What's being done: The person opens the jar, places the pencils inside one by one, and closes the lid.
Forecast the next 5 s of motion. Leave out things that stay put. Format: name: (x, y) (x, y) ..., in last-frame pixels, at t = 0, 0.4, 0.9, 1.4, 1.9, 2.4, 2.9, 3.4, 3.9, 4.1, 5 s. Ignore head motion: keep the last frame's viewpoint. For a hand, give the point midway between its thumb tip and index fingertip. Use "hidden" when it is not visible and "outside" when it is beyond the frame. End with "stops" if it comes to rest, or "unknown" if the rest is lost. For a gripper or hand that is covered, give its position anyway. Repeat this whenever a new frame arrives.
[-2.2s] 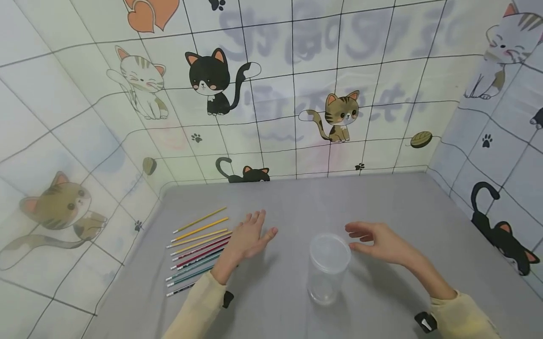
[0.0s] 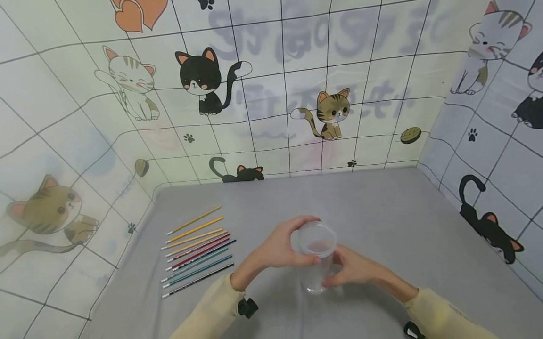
clear plastic jar: (316, 263) (311, 256) (309, 254) (307, 250) stops
clear round jar lid: (317, 239) (311, 234) (309, 232) (306, 226) stops
left hand: (323, 241) (319, 234) (320, 232) (316, 224) (311, 225) (311, 226) (311, 224) (311, 224) (312, 226) (313, 226) (309, 224)
right hand: (321, 267) (313, 262) (306, 261) (304, 254) (308, 254) stops

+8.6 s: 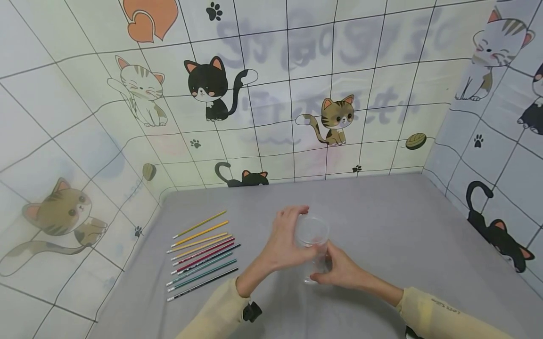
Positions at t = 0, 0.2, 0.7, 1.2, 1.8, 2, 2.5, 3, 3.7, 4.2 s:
clear round jar lid: (311, 232) (311, 231) (311, 230) (307, 228) (284, 237) (276, 246) (276, 274) (287, 302) stops
left hand: (318, 228) (318, 229) (318, 229) (314, 227) (292, 237) (285, 246) (284, 276) (295, 302) (296, 308) (256, 274)

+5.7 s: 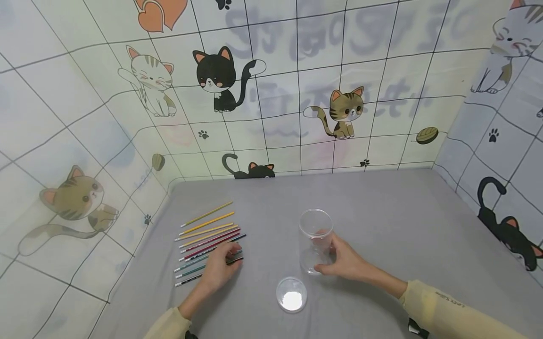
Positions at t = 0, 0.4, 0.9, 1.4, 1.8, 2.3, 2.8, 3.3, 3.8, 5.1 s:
black pencil: (200, 275) (209, 273) (209, 274) (210, 255) (225, 243) (241, 221) (265, 200) (288, 179) (307, 185) (311, 223)
left hand: (244, 257) (243, 259) (241, 258) (241, 238) (243, 218) (255, 192) (277, 167) (294, 141) (307, 149) (309, 191)

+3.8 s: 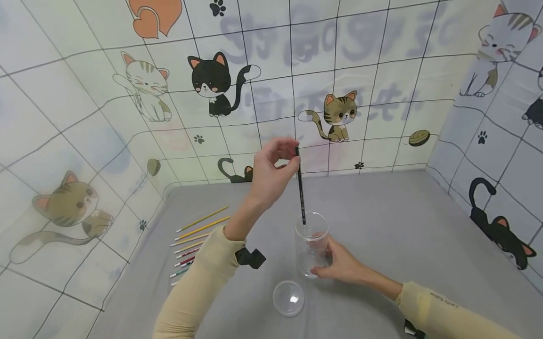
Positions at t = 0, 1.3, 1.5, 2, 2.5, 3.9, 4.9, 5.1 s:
black pencil: (301, 187) (306, 225) (308, 234) (311, 241) stops
left hand: (301, 152) (304, 193) (306, 202) (296, 204) (278, 216) (248, 241) (237, 250) (237, 250)

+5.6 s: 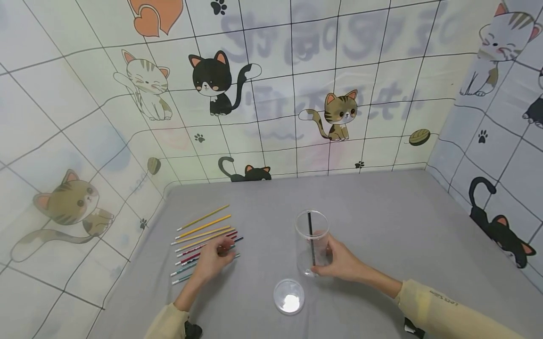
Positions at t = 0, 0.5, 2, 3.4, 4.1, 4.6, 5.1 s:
teal pencil: (192, 276) (205, 270) (245, 228) (326, 180) (319, 200) (313, 207) (312, 213)
left hand: (237, 251) (237, 256) (258, 202) (331, 148) (323, 173) (317, 182) (314, 186)

